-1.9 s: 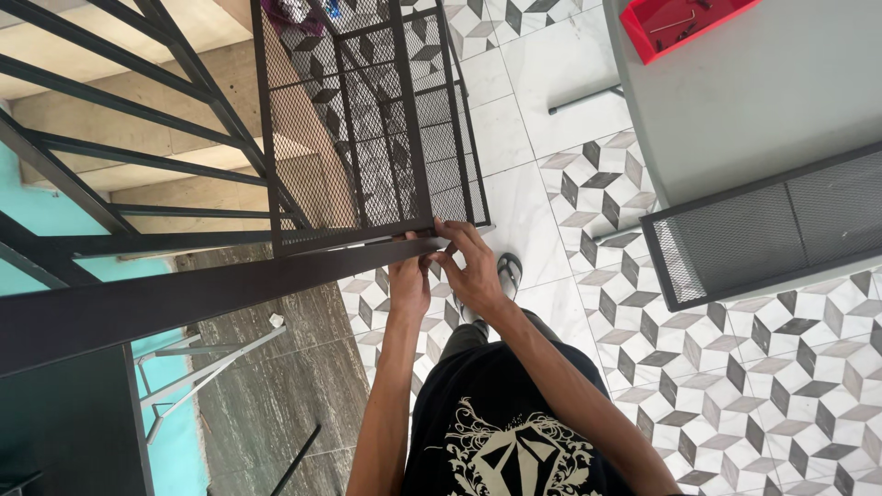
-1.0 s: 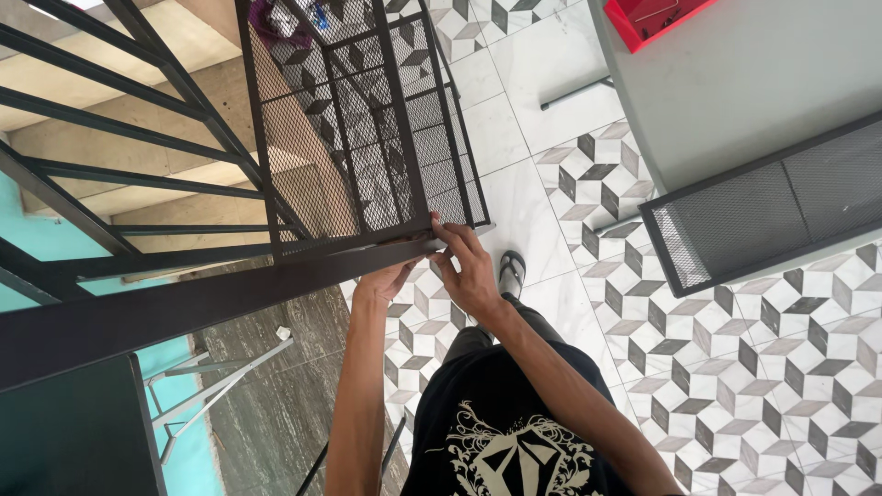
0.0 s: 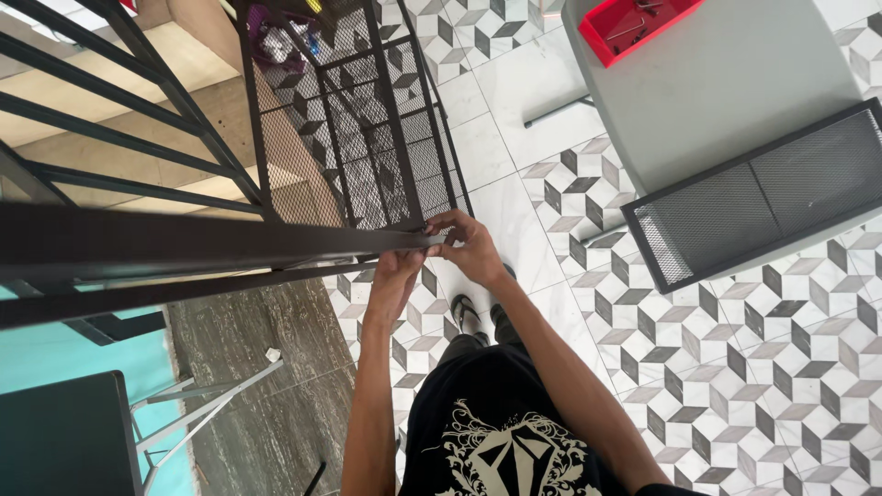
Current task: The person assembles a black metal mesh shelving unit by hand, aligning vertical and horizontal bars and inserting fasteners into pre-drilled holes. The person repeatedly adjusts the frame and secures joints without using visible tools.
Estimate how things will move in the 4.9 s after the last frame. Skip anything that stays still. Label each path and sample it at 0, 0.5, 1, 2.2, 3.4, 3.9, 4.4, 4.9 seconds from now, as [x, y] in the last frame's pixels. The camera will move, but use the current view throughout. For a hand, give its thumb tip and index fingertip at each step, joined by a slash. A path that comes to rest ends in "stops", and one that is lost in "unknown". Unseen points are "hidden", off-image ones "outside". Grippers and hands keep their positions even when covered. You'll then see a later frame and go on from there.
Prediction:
black metal mesh shelving unit: [351, 131] [352, 134] [333, 147] [361, 143] [334, 220] [336, 217] stops
small silver hex key: hidden hidden hidden hidden [450, 305] [453, 305] [459, 307] [463, 330]
left hand: [424, 256]/[417, 235] [428, 239]/[418, 222] [395, 279]/[385, 259] [409, 276]/[389, 257] [436, 275]/[424, 257] stops
right hand: [426, 251]/[430, 222] [440, 234]/[439, 220] [515, 181]/[507, 188] [601, 101]/[604, 98] [455, 305]/[460, 301] [457, 312]/[463, 309] [456, 312]/[462, 307] [451, 316]/[460, 319]

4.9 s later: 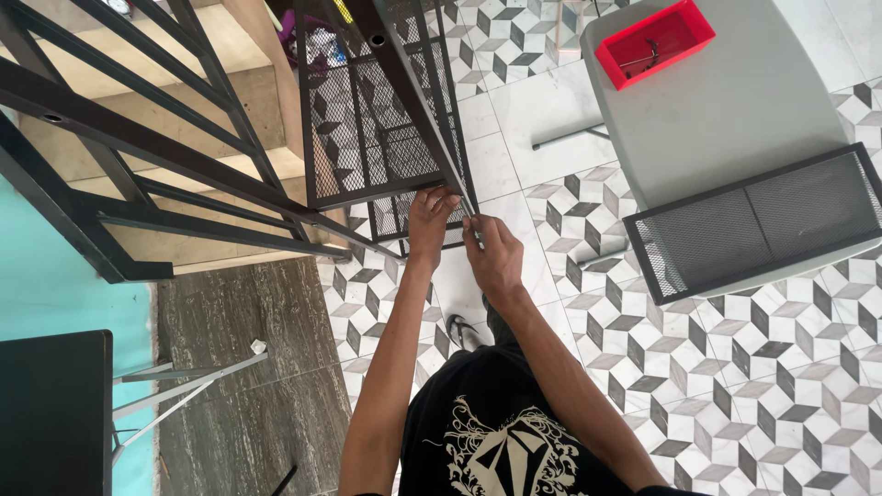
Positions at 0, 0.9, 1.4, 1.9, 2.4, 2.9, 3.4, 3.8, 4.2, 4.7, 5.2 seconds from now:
small silver hex key: [477, 236] [464, 220] [464, 230] [464, 240] [458, 226] [467, 226] [467, 224] [469, 235] [473, 232] [465, 231] [466, 227]
left hand: [458, 199]/[447, 184] [458, 197]/[446, 182] [460, 197]/[448, 184] [452, 208]/[444, 194] [463, 227]/[464, 241] [464, 227]/[472, 247] [478, 230]/[471, 233] [481, 238]/[469, 236] [466, 228]/[478, 238] [475, 224]/[481, 234] [474, 225]/[484, 223]
right hand: [467, 222]/[475, 224] [466, 209]/[463, 230] [469, 204]/[470, 225] [468, 217]/[456, 227] [469, 213]/[460, 225] [472, 210]/[461, 220] [471, 207]/[459, 217] [465, 214]/[465, 219] [467, 212]/[467, 216] [468, 210]/[466, 214] [468, 207]/[464, 209]

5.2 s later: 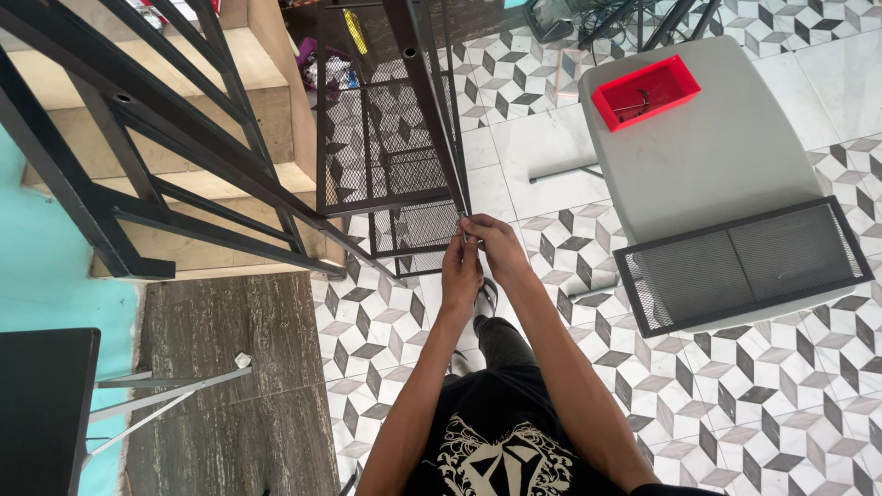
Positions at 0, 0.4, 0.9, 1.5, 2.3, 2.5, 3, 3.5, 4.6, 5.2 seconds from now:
black metal mesh shelving unit: [389, 127] [386, 126] [393, 128] [390, 124] [389, 154] [389, 154] [376, 152] [375, 130] stops
small silver hex key: [463, 241] [465, 239] hidden hidden [481, 252] [489, 245] [471, 224] [453, 215] stops
left hand: [471, 240]/[480, 239] [472, 241]/[467, 225] [419, 199]/[431, 202] [423, 189]/[449, 196] [461, 244]/[467, 239] [423, 241]/[430, 244] [394, 184]/[395, 187] [420, 178]/[424, 174] stops
right hand: [466, 222]/[462, 224] [464, 219]/[459, 223] [465, 221]/[468, 225] [446, 232]/[447, 234] [487, 241]/[479, 241] [491, 241]/[482, 243] [475, 221]/[473, 233] [460, 220]/[454, 221] [465, 221]/[461, 216] [463, 219]/[461, 217]

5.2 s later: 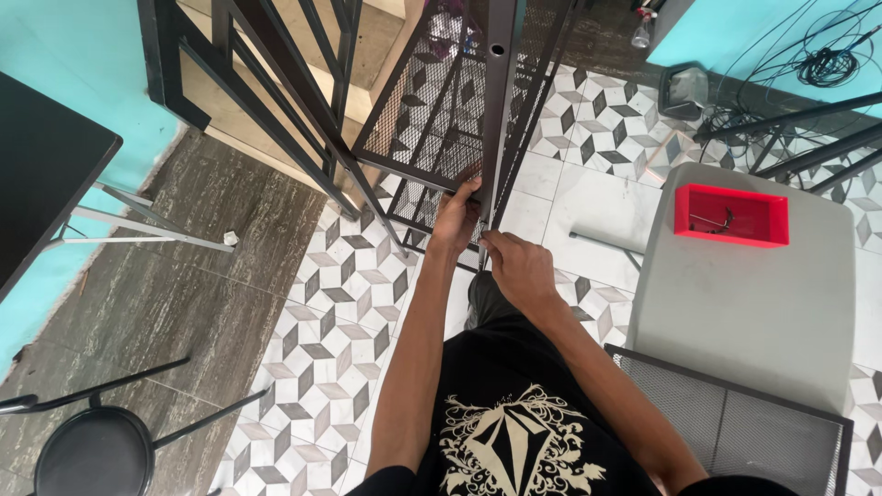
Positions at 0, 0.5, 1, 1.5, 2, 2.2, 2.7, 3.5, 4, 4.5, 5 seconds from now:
black metal mesh shelving unit: [462, 110] [454, 114] [458, 116] [452, 103] [453, 105] [456, 103] [440, 106] [441, 80] [459, 62] [481, 47] [478, 40]
small silver hex key: [485, 237] [482, 242] [482, 239] [477, 240] [486, 231] [490, 230] [488, 244] [491, 214] [477, 237] stops
left hand: [478, 179]/[485, 178] [475, 182]/[479, 176] [477, 181]/[482, 176] [474, 179]/[481, 173] [479, 182]/[481, 166] [481, 182]/[484, 166] [468, 183]/[472, 168] [457, 184]/[457, 201] [530, 185]/[516, 169] stops
right hand: [486, 241]/[487, 238] [484, 243]/[486, 241] [485, 242]/[484, 242] [479, 239]/[474, 242] [483, 239]/[488, 237] [484, 235]/[489, 234] [482, 244]/[486, 240] [490, 218]/[490, 221] stops

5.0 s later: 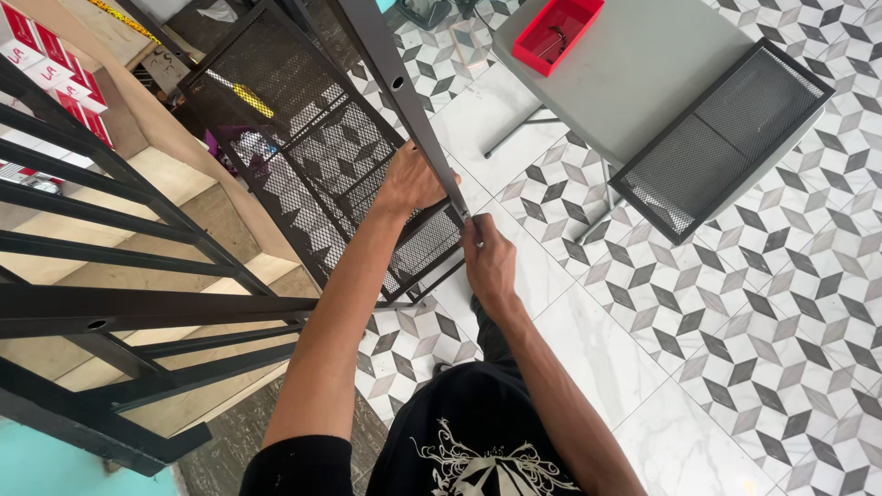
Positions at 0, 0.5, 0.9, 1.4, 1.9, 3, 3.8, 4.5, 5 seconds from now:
small silver hex key: [478, 240] [482, 238] [483, 241] [460, 234] [460, 235] [471, 239] [470, 221] stops

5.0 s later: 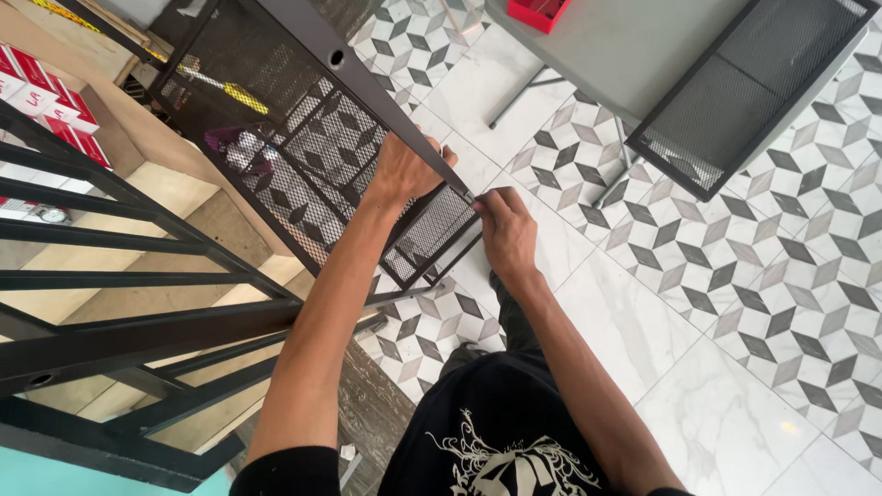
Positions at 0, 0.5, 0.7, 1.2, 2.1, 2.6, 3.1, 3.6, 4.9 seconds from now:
black metal mesh shelving unit: [314, 131] [309, 133] [305, 130] [308, 130] [309, 134] [303, 141] [302, 142] [300, 150] [306, 143]
small silver hex key: [477, 201] [463, 206] [458, 211] [477, 186] [481, 197] [474, 204] [470, 208] [464, 202] [479, 202]
right hand: [479, 205]/[480, 206] [479, 195]/[478, 196] [472, 198]/[468, 204] [477, 191]/[481, 201] [482, 203]/[486, 187] [474, 206]/[475, 205] [469, 199]/[469, 202] [466, 215]/[465, 210] [486, 204]/[482, 198]

